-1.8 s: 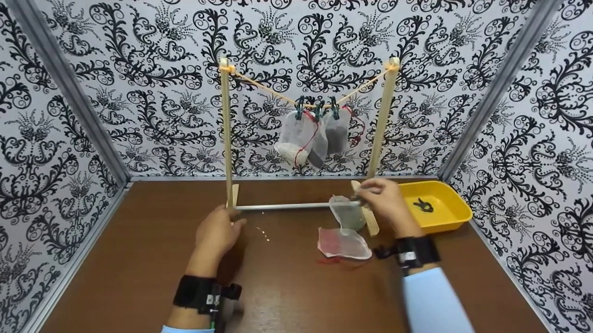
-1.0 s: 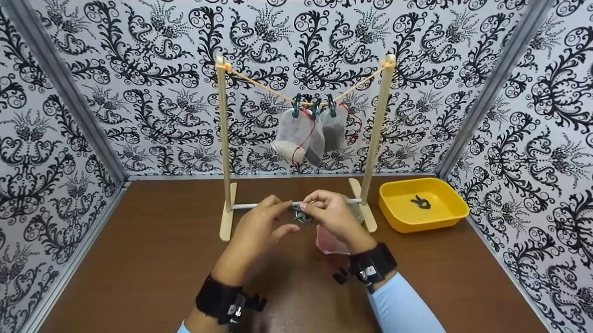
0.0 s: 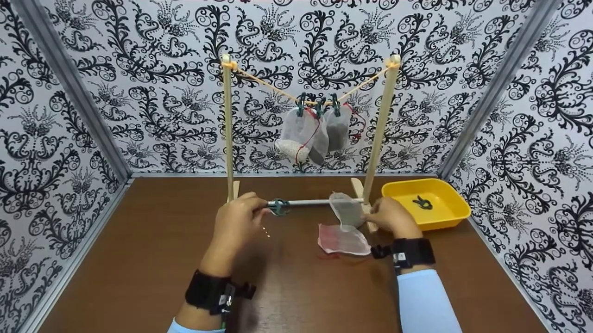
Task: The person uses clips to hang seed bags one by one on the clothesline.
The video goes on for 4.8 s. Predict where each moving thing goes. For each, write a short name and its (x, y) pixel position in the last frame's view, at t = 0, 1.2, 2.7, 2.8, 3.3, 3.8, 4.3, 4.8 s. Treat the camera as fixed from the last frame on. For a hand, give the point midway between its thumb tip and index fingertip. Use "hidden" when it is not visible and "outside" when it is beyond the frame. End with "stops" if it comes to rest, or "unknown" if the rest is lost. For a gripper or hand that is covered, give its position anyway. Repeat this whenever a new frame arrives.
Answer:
dark green clip: (279, 207) (259, 201) (269, 85) (272, 89) (276, 93) stops
mesh bag of red seeds: (343, 240) (338, 226) (284, 124) (283, 124) (281, 124) stops
left hand: (270, 211) (249, 207) (250, 81) (255, 81) (261, 91) (267, 97) (249, 155) (228, 222)
right hand: (367, 222) (348, 215) (291, 99) (292, 98) (290, 97) (290, 102) (294, 101) (369, 107)

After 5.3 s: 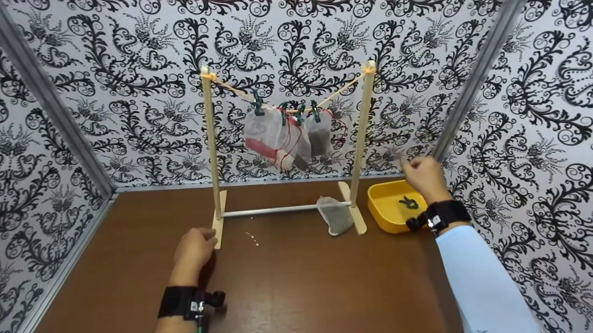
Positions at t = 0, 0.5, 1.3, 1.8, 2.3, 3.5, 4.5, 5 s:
dark green clip: (409, 203) (405, 207) (400, 214) (381, 184) (304, 206) (261, 216) (235, 185) (226, 108)
mesh bag of green seeds: (335, 216) (335, 216) (335, 216) (335, 216) (335, 216) (330, 214) (303, 216) (261, 160)
left hand: (216, 237) (217, 238) (218, 238) (218, 233) (271, 217) (258, 227) (231, 191) (220, 106)
right hand: (403, 171) (407, 208) (409, 221) (375, 191) (306, 207) (338, 211) (304, 207) (265, 144)

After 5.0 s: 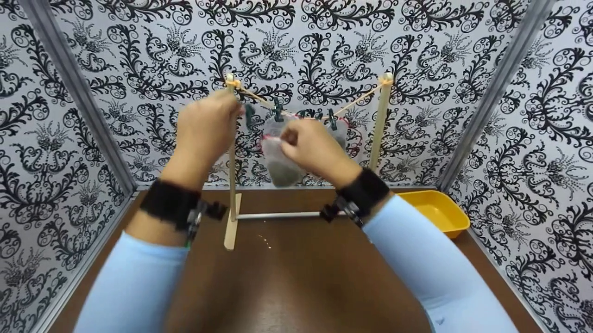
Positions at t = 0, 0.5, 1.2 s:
dark green clip: (248, 113) (250, 92) (253, 98)
mesh bag of green seeds: (281, 162) (268, 135) (268, 132)
left hand: (242, 111) (246, 86) (247, 92)
right hand: (283, 148) (267, 114) (267, 106)

